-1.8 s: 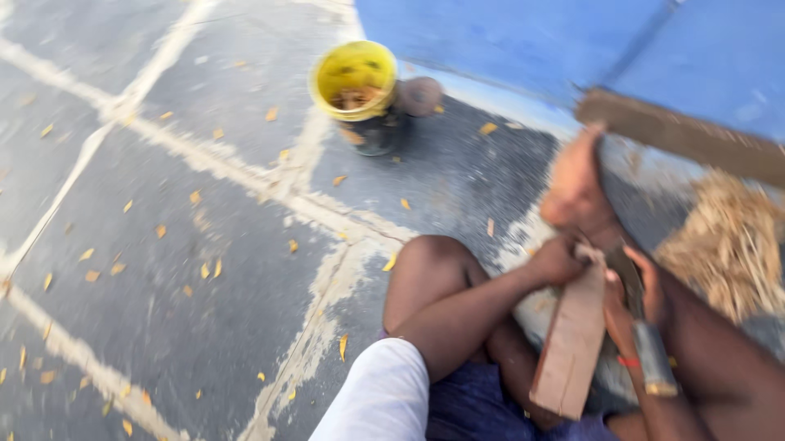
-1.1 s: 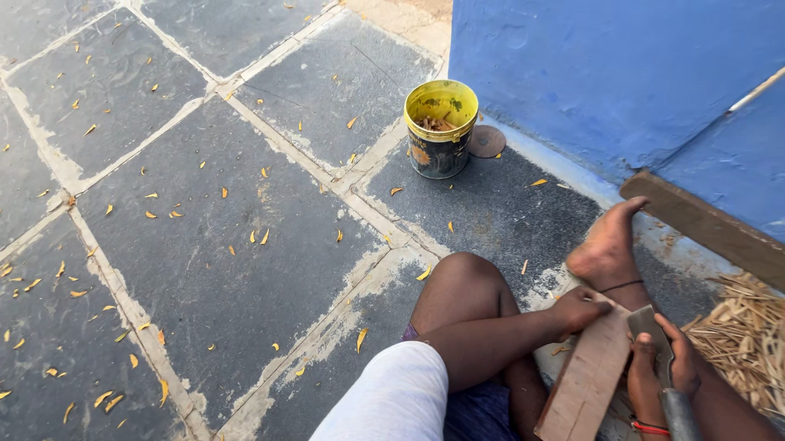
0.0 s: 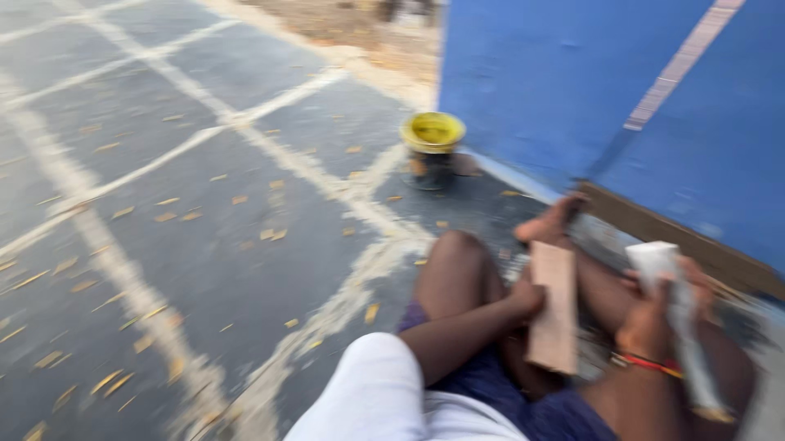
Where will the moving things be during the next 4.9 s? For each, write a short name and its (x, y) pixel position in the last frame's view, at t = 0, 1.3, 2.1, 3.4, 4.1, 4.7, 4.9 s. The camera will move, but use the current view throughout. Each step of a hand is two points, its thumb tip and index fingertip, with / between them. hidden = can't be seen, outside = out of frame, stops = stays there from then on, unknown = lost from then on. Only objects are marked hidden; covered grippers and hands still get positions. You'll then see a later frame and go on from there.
flat wooden plank: (553, 306) (605, 262) (626, 281) (656, 217) (669, 218) stops
wide chisel with grey handle: (681, 328) (641, 303) (678, 282) (685, 277) (710, 288) (687, 280) (687, 280)
left hand: (549, 284)/(541, 265) (587, 245)/(591, 255) (614, 268)/(619, 277) (640, 227)/(657, 215) (648, 229)/(657, 221) stops
right hand: (670, 273)/(677, 260) (629, 280)/(628, 280) (672, 270)/(690, 274) (672, 244)/(684, 242) (691, 259)/(710, 254) (664, 252)/(680, 240) (664, 252)/(679, 239)

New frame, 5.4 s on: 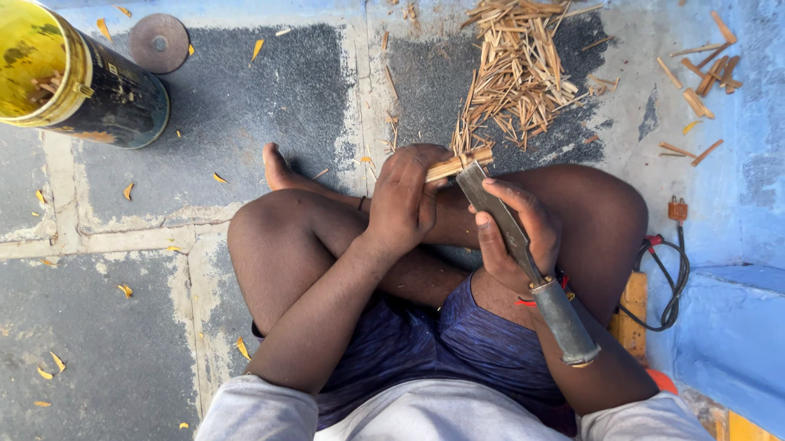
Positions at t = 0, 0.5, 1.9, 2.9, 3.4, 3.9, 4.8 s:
flat wooden plank: (457, 164) (459, 166) (449, 157) (422, 175) stops
wide chisel with grey handle: (527, 263) (533, 274) (526, 80) (511, 44) (445, 59) (479, 66) hidden
left hand: (440, 176)/(446, 155) (435, 184)/(447, 160) (437, 174)/(444, 153) (593, 86)/(545, 27) (517, 31)/(474, 55) (531, 63)/(514, 72) (517, 102)/(510, 66)
right hand: (481, 211)/(490, 183) (487, 214)/(489, 183) (469, 91)/(477, 120) (434, 129)/(455, 86) (434, 190)/(446, 102) (440, 121)/(493, 3) (343, 183)/(409, 127)

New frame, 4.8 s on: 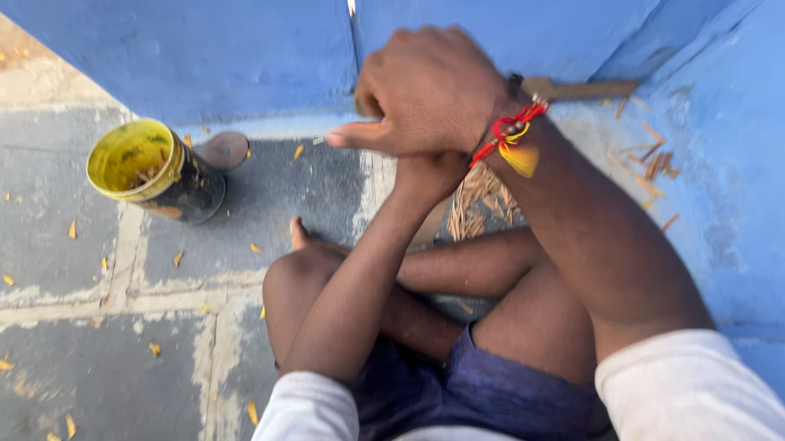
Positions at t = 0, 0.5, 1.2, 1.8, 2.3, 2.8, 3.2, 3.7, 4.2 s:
flat wooden plank: (430, 224) (430, 224) (430, 224) (430, 224) (430, 224) (430, 224) (430, 224) (369, 176) (379, 179)
wide chisel with grey handle: hidden hidden hidden (441, 146) (436, 153) (470, 174) (479, 190) (508, 136) (504, 143)
left hand: (476, 131)/(468, 109) (469, 133)/(463, 132) (478, 128)/(474, 111) (452, 161)/(433, 125) (435, 147)/(413, 138) (448, 182)/(445, 153) (444, 173)/(449, 142) (436, 204)/(424, 185) (429, 197)/(412, 180)
right hand: (353, 143)/(394, 118) (346, 136)/(401, 125) (362, 118)/(398, 108) (396, 78)/(432, 90) (439, 153)/(452, 153) (474, 190)/(476, 157) (481, 207)/(482, 192) (509, 153)/(507, 156) (506, 154)/(503, 160)

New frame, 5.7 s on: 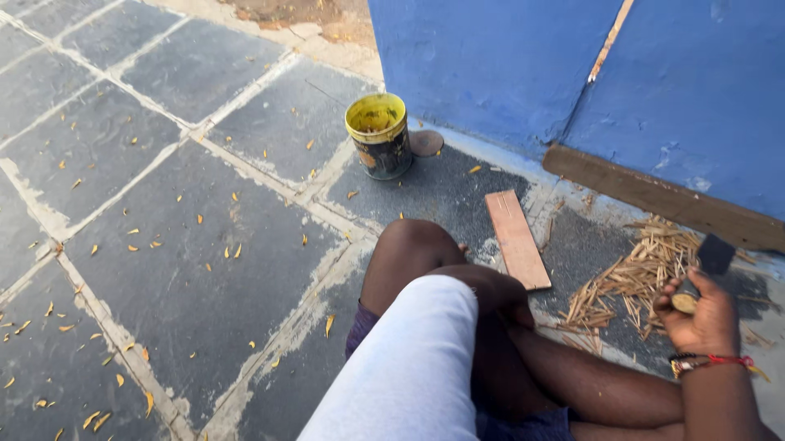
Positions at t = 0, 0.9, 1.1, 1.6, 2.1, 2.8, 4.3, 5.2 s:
flat wooden plank: (518, 240) (518, 240) (518, 240) (509, 242) (559, 234) (546, 216) (577, 256) (590, 254)
wide chisel with grey handle: (702, 272) (625, 268) (616, 270) (611, 271) (625, 275) (570, 227) (576, 300) (592, 284)
left hand: (533, 346)/(511, 331) (532, 287)/(551, 279) (532, 280)/(539, 260) (519, 247)/(518, 221) (563, 222)/(538, 195) (540, 184)/(558, 200) (558, 211)/(572, 222) (563, 210)/(581, 232)
right hand: (691, 272)/(688, 277) (617, 270)/(616, 273) (610, 271)/(608, 274) (608, 274)/(607, 278) (620, 278)/(619, 281) (565, 257)/(578, 243) (576, 276)/(580, 275) (583, 266)/(577, 277)

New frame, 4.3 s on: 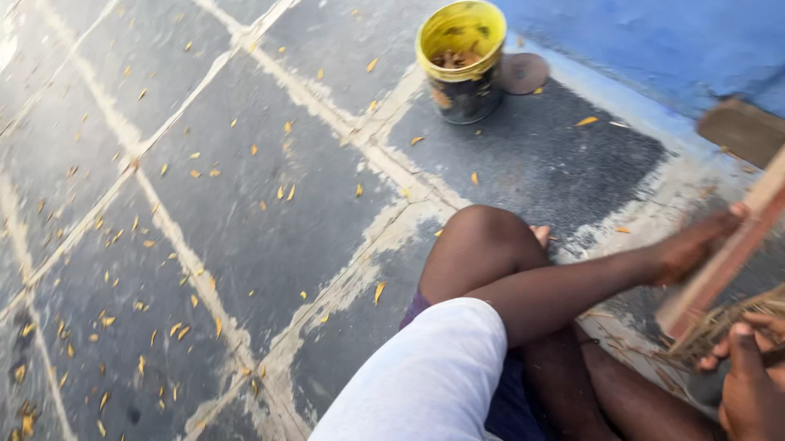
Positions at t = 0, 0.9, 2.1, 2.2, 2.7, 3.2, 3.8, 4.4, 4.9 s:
flat wooden plank: (730, 251) (756, 249) (768, 253) (769, 258) (765, 259) (770, 254) (753, 236) (777, 256) (767, 260)
wide chisel with grey handle: (726, 361) (770, 362) (650, 388) (651, 392) (672, 390) (708, 379) (664, 374) (655, 384) (722, 383)
left hand: (734, 215)/(751, 226) (743, 210)/(762, 243) (780, 207)/outside (781, 211)/(783, 250) (768, 218)/(770, 255) (778, 211)/(784, 257) (758, 191)/(749, 236) (777, 213)/(774, 253) (775, 215)/(775, 260)
right hand: (739, 330)/(745, 325) (763, 331)/(742, 338) (656, 349)/(650, 344) (657, 350)/(651, 344) (682, 348)/(673, 342) (768, 346)/(711, 332) (686, 340)/(691, 340) (661, 342)/(655, 333) (741, 337)/(738, 329)

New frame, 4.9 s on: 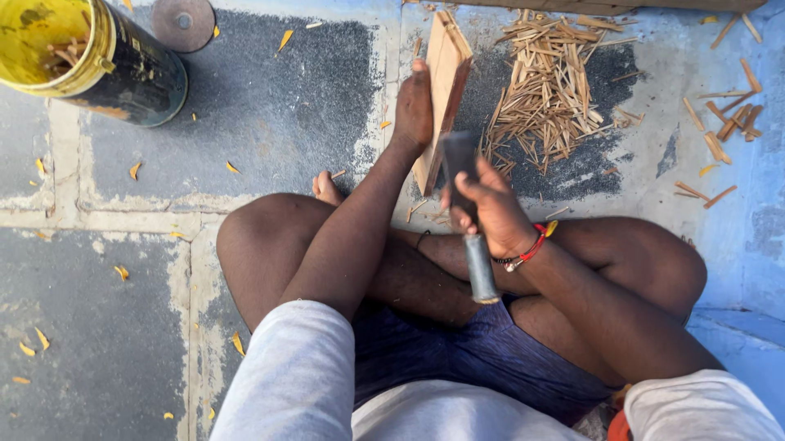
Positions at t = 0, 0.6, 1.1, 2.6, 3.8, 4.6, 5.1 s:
flat wooden plank: (443, 98) (422, 89) (451, 100) (458, 106) (488, 139) (514, 133) (483, 123)
wide chisel with grey handle: (472, 218) (458, 249) (469, 239) (447, 256) (501, 220) (500, 228) (487, 230)
left hand: (418, 65)/(448, 92) (394, 56)/(426, 86) (426, 71)/(442, 102) (441, 80)/(465, 105) (491, 108)/(489, 109) (539, 165)/(537, 102) (526, 130)/(507, 72)
right hand: (459, 178)/(455, 171) (443, 216)/(436, 207) (448, 199)/(440, 192) (437, 224)/(430, 212) (518, 172)/(504, 166) (505, 178)/(498, 171) (489, 184)/(486, 177)

